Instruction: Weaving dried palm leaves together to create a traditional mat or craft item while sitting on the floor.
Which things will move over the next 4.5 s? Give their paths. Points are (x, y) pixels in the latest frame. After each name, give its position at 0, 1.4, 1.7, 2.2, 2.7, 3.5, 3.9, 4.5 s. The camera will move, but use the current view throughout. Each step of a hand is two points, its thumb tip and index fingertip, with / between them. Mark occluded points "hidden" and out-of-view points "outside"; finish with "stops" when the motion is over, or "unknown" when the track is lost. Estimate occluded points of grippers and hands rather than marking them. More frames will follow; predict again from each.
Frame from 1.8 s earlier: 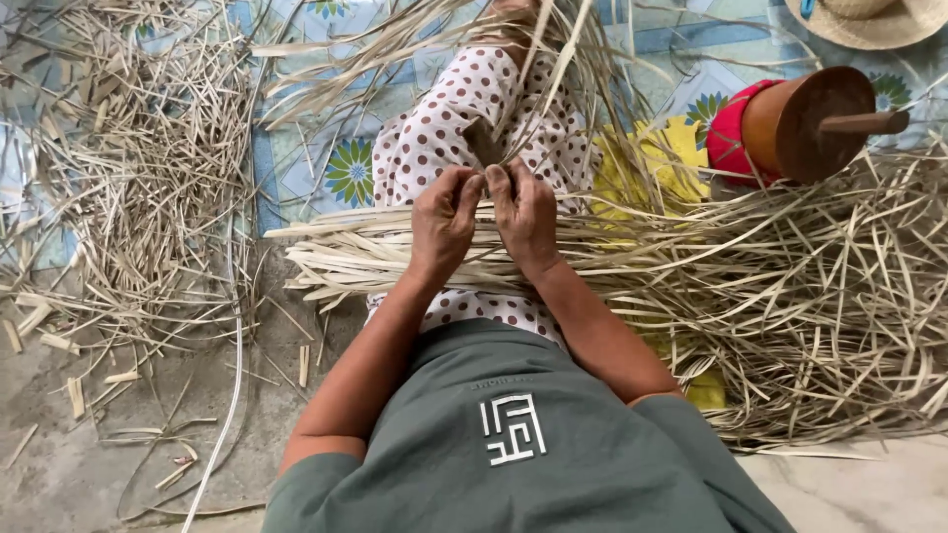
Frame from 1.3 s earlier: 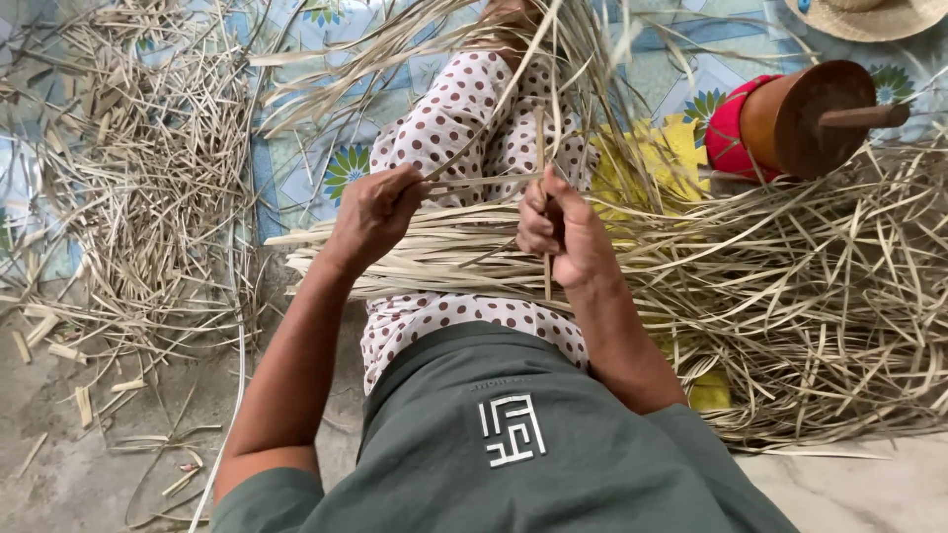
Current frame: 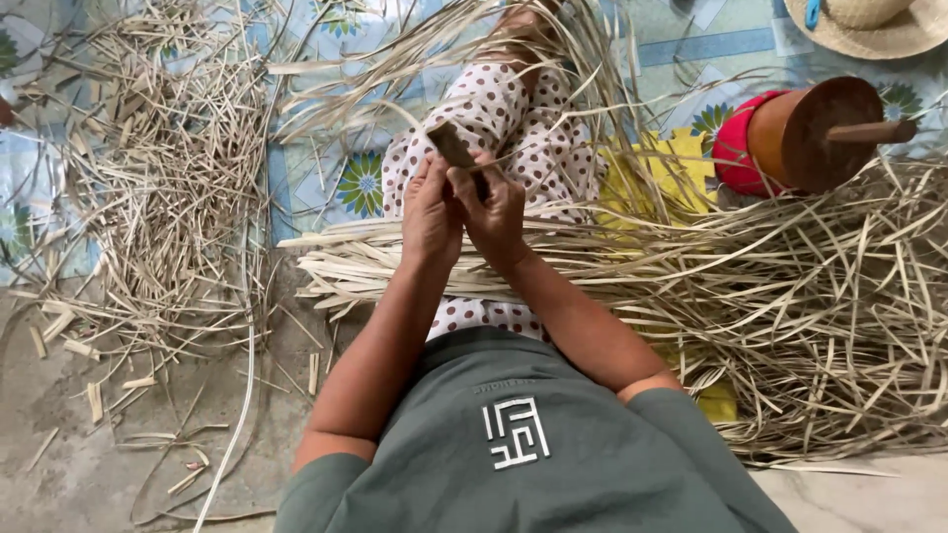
flat bamboo scraper stick: (465, 166) (459, 188) (470, 208) (469, 172) (486, 184) (496, 195) (487, 172) (500, 182)
long dried palm leaf strip: (415, 123) (484, 179) (426, 171) (493, 169) (444, 164) (444, 170) (463, 179) (467, 171)
left hand: (433, 151)/(445, 164) (397, 133)/(420, 149) (305, 107)/(328, 116) (436, 159)/(451, 165) (338, 139)/(387, 126) (313, 154)/(330, 157) (452, 177)/(468, 177) (387, 170)/(427, 153)
right hand: (451, 165)/(457, 183) (455, 193)/(449, 215) (470, 191)/(463, 225) (461, 176)/(456, 191) (489, 168)/(478, 198) (506, 172)/(488, 208) (479, 169)/(479, 201) (505, 159)/(493, 191)

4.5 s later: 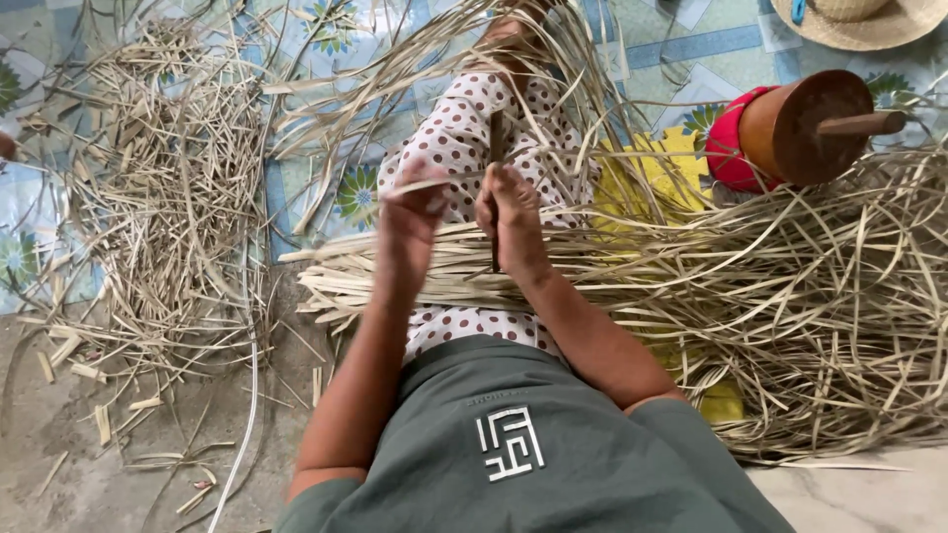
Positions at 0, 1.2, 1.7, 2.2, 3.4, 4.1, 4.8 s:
flat bamboo scraper stick: (495, 190) (479, 208) (569, 171) (439, 214) (563, 221) (666, 224) (792, 124)
long dried palm leaf strip: (462, 179) (458, 190) (325, 154) (429, 167) (488, 167) (512, 176) (444, 65)
left hand: (383, 180)/(422, 161) (383, 179)/(396, 183) (258, 190)/(270, 186) (388, 189)/(399, 187) (508, 182)/(505, 173) (332, 215)/(324, 208) (414, 159)/(414, 160)
right hand: (499, 166)/(488, 198) (481, 192)/(474, 224) (577, 152)/(549, 183) (429, 194)/(412, 171) (590, 224)/(582, 188) (643, 214)/(635, 226) (782, 129)/(797, 136)

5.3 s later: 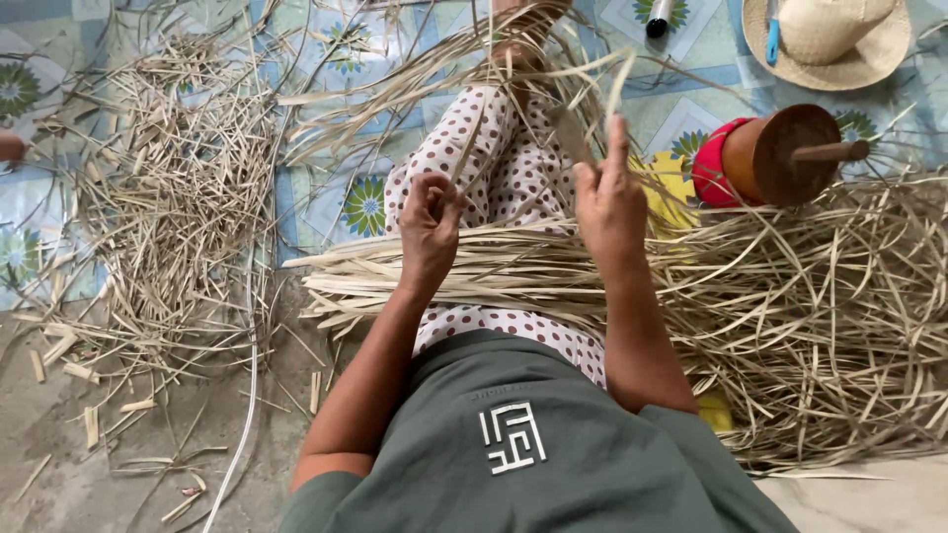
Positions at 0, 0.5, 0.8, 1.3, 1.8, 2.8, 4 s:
flat bamboo scraper stick: (582, 154) (509, 168) (449, 179) (435, 166) (409, 198) (510, 176) (401, 208)
long dried palm leaf strip: (477, 130) (522, 138) (490, 154) (463, 156) (471, 189) (409, 148) (445, 181)
left hand: (457, 190)/(455, 184) (481, 205)/(474, 198) (448, 202)/(437, 175) (408, 181)/(420, 177) (384, 160)/(396, 167) (199, 143)/(224, 131) (370, 130)/(378, 134)
right hand: (595, 163)/(626, 115) (502, 180)/(509, 188) (438, 190)/(452, 210) (427, 171)/(430, 191) (402, 202)/(414, 222) (517, 150)/(505, 192) (397, 213)/(398, 229)

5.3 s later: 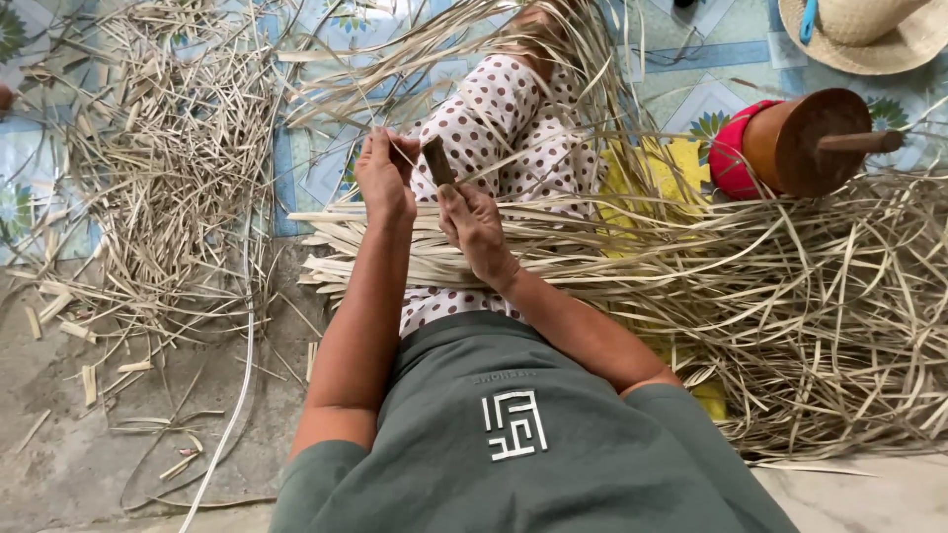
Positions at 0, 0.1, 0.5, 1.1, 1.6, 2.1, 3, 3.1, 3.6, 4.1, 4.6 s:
flat bamboo scraper stick: (446, 181) (449, 181) (474, 204) (441, 165) (457, 199) (456, 144) (467, 152) (473, 131) (434, 178) (442, 194) (470, 151)
long dried palm leaf strip: (493, 166) (494, 168) (502, 153) (479, 145) (481, 158) (500, 137) (502, 143) (510, 128) (476, 159) (474, 168) (504, 145)
left hand: (374, 129)/(393, 142) (361, 123)/(382, 137) (311, 113)/(337, 122) (389, 133)/(419, 140) (289, 106)/(315, 121) (401, 157)/(432, 146) (283, 140)/(312, 125) (329, 156)/(377, 130) (405, 152)/(413, 153) (299, 138)/(308, 141) (391, 158)/(393, 152)
right hand: (447, 183)/(446, 215) (451, 182)/(450, 217) (472, 188)/(473, 222) (431, 172)/(436, 194) (454, 187)/(458, 219) (445, 151)/(445, 173) (467, 156)/(466, 190) (467, 143)/(464, 173) (432, 183)/(449, 211) (444, 197)/(455, 226) (460, 163)/(485, 182)

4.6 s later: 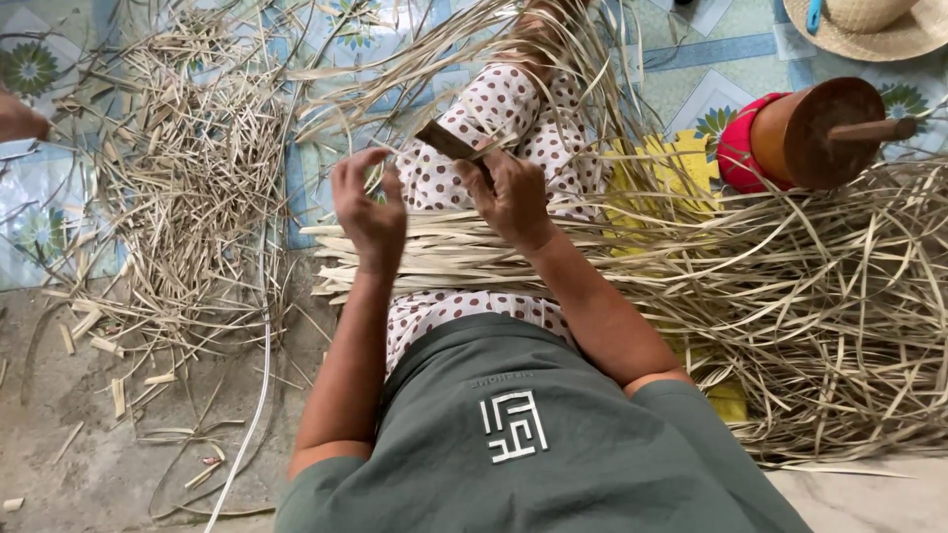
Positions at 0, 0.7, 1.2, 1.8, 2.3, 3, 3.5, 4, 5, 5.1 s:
flat bamboo scraper stick: (462, 152) (501, 169) (460, 172) (500, 170) (442, 184) (464, 187) (485, 173) (489, 145) (509, 166) (513, 159)
long dried palm leaf strip: (496, 145) (459, 172) (483, 154) (456, 174) (444, 163) (433, 202) (460, 138) (467, 145) (479, 160) (471, 167)
left hand: (387, 163)/(389, 157) (418, 198)/(428, 201) (443, 187)/(453, 183) (394, 204)/(405, 210) (429, 200)/(438, 206) (390, 226)/(400, 236) (426, 179)/(433, 179) (453, 194)/(459, 192) (464, 199)/(474, 203) (457, 197)/(467, 200)
right hand: (453, 165)/(478, 183) (496, 152)/(495, 181) (454, 181)/(471, 199) (501, 148)/(499, 193) (440, 191)/(451, 224) (462, 179)/(483, 213) (475, 189)/(488, 197) (462, 154)/(464, 173) (480, 160)/(475, 168) (481, 155)/(475, 166)

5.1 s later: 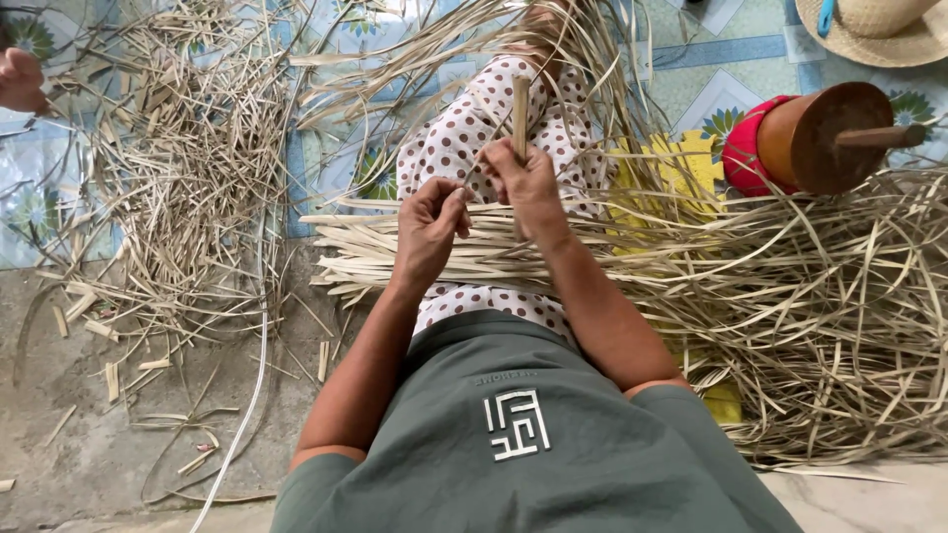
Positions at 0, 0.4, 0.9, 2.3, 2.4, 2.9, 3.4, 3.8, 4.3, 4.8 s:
flat bamboo scraper stick: (520, 155) (508, 178) (514, 173) (496, 186) (489, 182) (489, 195) (478, 186) (540, 190) (496, 181) (530, 174)
long dried palm leaf strip: (477, 163) (484, 144) (489, 148) (460, 194) (456, 196) (474, 181) (487, 160) (476, 183) (473, 149) (488, 184)
left hand: (463, 193)/(472, 196) (463, 187)/(473, 187) (473, 190)/(482, 196) (431, 221)/(440, 219) (426, 223)/(432, 223) (463, 207)/(467, 208) (460, 205)/(469, 204) (414, 206)/(421, 207) (428, 205)/(431, 202) (477, 209)/(483, 208)
right hand: (487, 150)/(481, 161) (472, 177)/(469, 172) (486, 167)/(487, 162) (492, 171)/(499, 200) (486, 174)/(493, 204) (485, 190)/(498, 214) (473, 190)/(491, 218) (533, 158)/(532, 197) (473, 198)/(464, 185) (498, 169)/(495, 172)

